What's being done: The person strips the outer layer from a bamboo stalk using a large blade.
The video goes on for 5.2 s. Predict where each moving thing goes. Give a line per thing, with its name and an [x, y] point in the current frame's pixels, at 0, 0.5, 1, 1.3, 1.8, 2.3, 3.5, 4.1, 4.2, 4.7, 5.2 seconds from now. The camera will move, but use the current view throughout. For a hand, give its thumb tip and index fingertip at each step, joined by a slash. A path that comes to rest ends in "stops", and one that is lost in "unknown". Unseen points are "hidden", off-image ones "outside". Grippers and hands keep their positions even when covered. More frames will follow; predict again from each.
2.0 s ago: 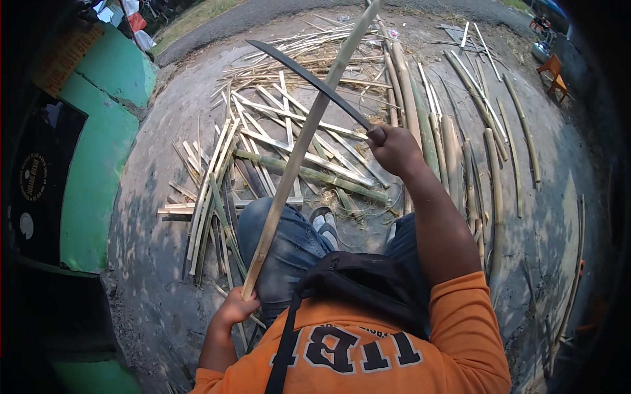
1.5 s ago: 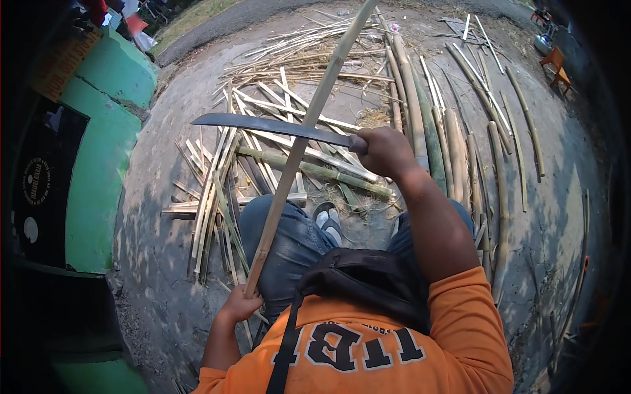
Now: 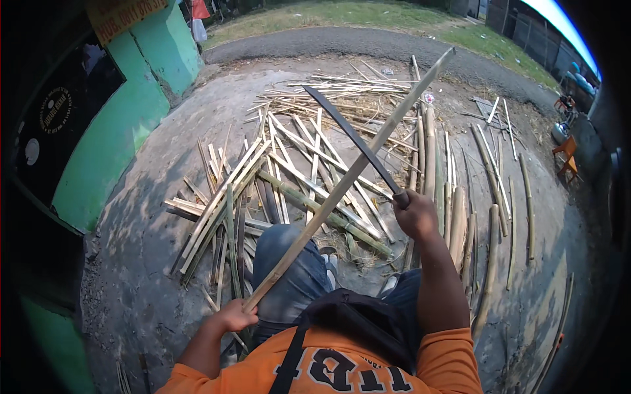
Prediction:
machete: [361, 145] [402, 133] [331, 172] [376, 136] [387, 134] [345, 161] [351, 148] [360, 139] [405, 122] [296, 212] [283, 226]
long bamboo strip: [344, 185] [346, 189] [343, 189] [347, 183] [344, 188] [352, 203] [345, 189] [344, 206] [347, 207] [340, 200] [336, 187]
left hand: [257, 317]/[248, 315] [260, 318]/[253, 315] [260, 319]/[253, 318] [261, 317]/[254, 317] [257, 315]/[249, 315] [245, 323]/[241, 320] [240, 329]/[239, 328] [241, 328]/[237, 325] [240, 327]/[235, 324] [235, 328]/[233, 325] [234, 326]/[231, 326]
right hand: [395, 196]/[401, 199] [411, 188]/[414, 189] [391, 193]/[397, 197] [400, 193]/[405, 195] [403, 188]/[406, 188] [398, 192]/[404, 196] [400, 191]/[409, 196] [402, 193]/[407, 195] [413, 186]/[417, 188] [375, 208]/[381, 209] [357, 220]/[367, 218]

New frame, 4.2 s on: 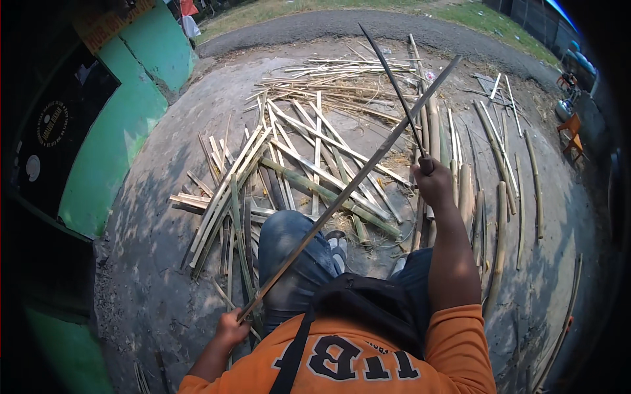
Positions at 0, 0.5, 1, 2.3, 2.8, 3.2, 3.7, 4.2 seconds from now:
machete: [403, 101] [298, 198] [285, 213] [305, 160] [396, 106] [307, 187] [292, 219] [338, 130]
long bamboo strip: [349, 190] [342, 183] [337, 171] [344, 170] [345, 177] [343, 175] [342, 171] [338, 164]
right hand: [415, 166]/[419, 168] [378, 190]/[384, 191] [360, 203]/[370, 201] [379, 190]/[384, 191] [413, 166]/[412, 167] [387, 186]/[393, 186] [369, 201]/[371, 199] [388, 181]/[392, 182]

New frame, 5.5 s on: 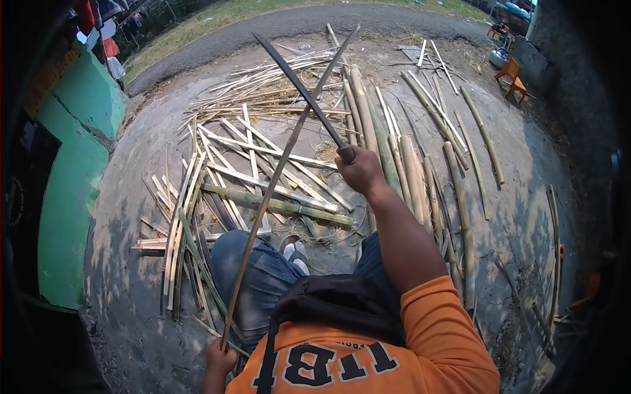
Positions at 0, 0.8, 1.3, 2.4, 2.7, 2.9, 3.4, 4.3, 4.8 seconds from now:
machete: [310, 99] [238, 186] [260, 147] [272, 130] [230, 204] [238, 237] [236, 246] [239, 240] [239, 205]
long bamboo strip: [275, 177] [281, 186] [278, 188] [271, 186] [272, 189] [277, 193] [275, 189] [269, 183] [264, 187]
right hand: [339, 155]/[341, 155] [313, 190]/[317, 187] [318, 175]/[324, 178] [322, 169]/[327, 171] [306, 205]/[309, 204] [309, 207]/[312, 205] [301, 214]/[309, 209] [301, 207]/[312, 202] [306, 194]/[316, 194]

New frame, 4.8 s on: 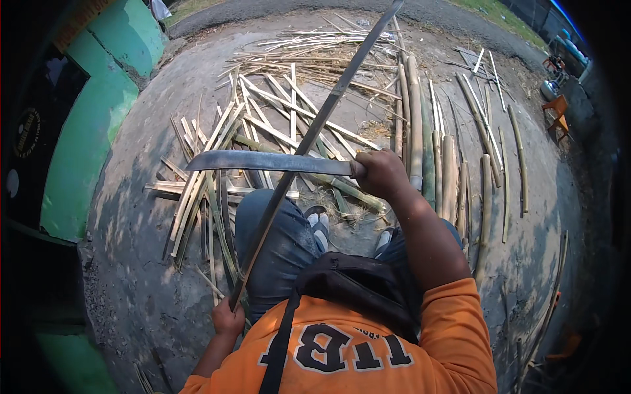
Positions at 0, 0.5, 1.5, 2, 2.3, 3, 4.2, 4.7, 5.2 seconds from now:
machete: [278, 163] [272, 177] [314, 105] [283, 152] [299, 118] [282, 134] [358, 81] [311, 132] [305, 138]
long bamboo strip: [303, 150] [303, 153] [306, 153] [308, 148] [309, 147] [306, 146] [276, 144] [288, 168] [293, 172]
left hand: [238, 302]/[235, 304] [237, 301]/[233, 303] [235, 301]/[231, 301] [235, 300]/[232, 300] [236, 299]/[233, 301] [237, 299]/[234, 300] [219, 311]/[217, 313] [219, 323]/[216, 325] [221, 322]/[217, 325]
right hand: [352, 167]/[362, 170] [348, 175]/[360, 175] [369, 151]/[372, 151] [363, 160]/[369, 160] [365, 157]/[370, 160] [361, 162]/[367, 163] [393, 141]/[398, 142] [378, 159]/[383, 160] [377, 160]/[385, 162]

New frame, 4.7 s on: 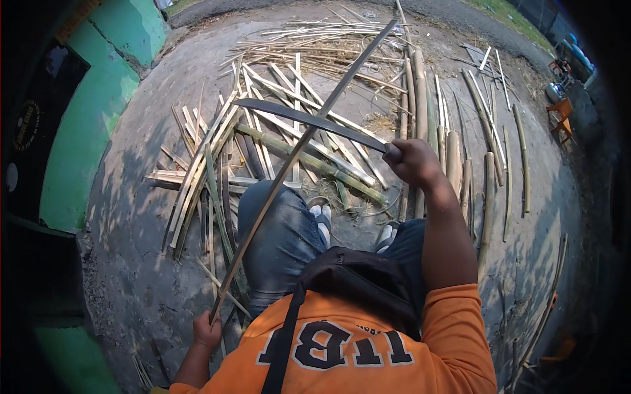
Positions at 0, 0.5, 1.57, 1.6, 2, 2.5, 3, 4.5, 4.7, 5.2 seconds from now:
machete: [319, 122] [314, 128] [300, 132] [310, 118] [276, 182] [277, 165] [327, 99] [375, 80] [368, 83] [366, 87]
long bamboo strip: [293, 159] [298, 163] [310, 158] [311, 158] [312, 157] [311, 151] [307, 153] [287, 160] [301, 160] [291, 148]
left hand: [219, 315]/[216, 317] [221, 314]/[217, 317] [215, 299]/[211, 301] [216, 298]/[212, 301] [215, 297]/[212, 299] [219, 293]/[215, 296] [214, 292]/[211, 293] [236, 314]/[237, 314] [225, 302]/[222, 302] [238, 307]/[239, 309]
right hand: [387, 153]/[392, 154] [386, 153]/[394, 156] [373, 160]/[376, 161] [377, 153]/[379, 154] [363, 173]/[367, 170] [362, 169]/[368, 169] [384, 144]/[389, 148] [401, 138]/[406, 135] stops

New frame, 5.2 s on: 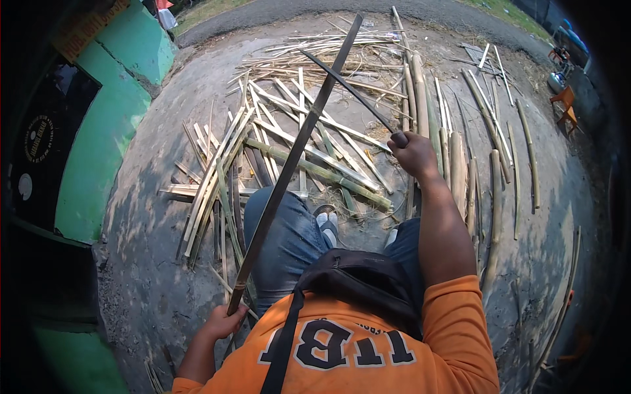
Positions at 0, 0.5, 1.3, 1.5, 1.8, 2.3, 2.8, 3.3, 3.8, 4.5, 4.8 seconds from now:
machete: [357, 95] [358, 87] [303, 128] [278, 184] [306, 129] [312, 119] [312, 117] [313, 108] [279, 199] [286, 193] [336, 91]
long bamboo strip: [294, 158] [304, 158] [305, 152] [307, 155] [310, 153] [316, 150] [314, 149] [316, 147] [318, 146] [325, 145] [323, 140]
left hand: [246, 309]/[247, 312] [243, 307]/[232, 314] [233, 286]/[240, 301] [233, 287]/[239, 301] [235, 287]/[241, 300] [236, 286]/[240, 298] [237, 285]/[242, 297] stops
right hand: [390, 141]/[397, 137] [391, 137]/[397, 134] [366, 157]/[370, 160] [356, 173]/[361, 172] [367, 153]/[372, 160] [372, 149]/[379, 152] [375, 148]/[381, 152] [373, 148]/[378, 150] [361, 175]/[367, 173] [362, 169]/[371, 169] [379, 144]/[384, 145]

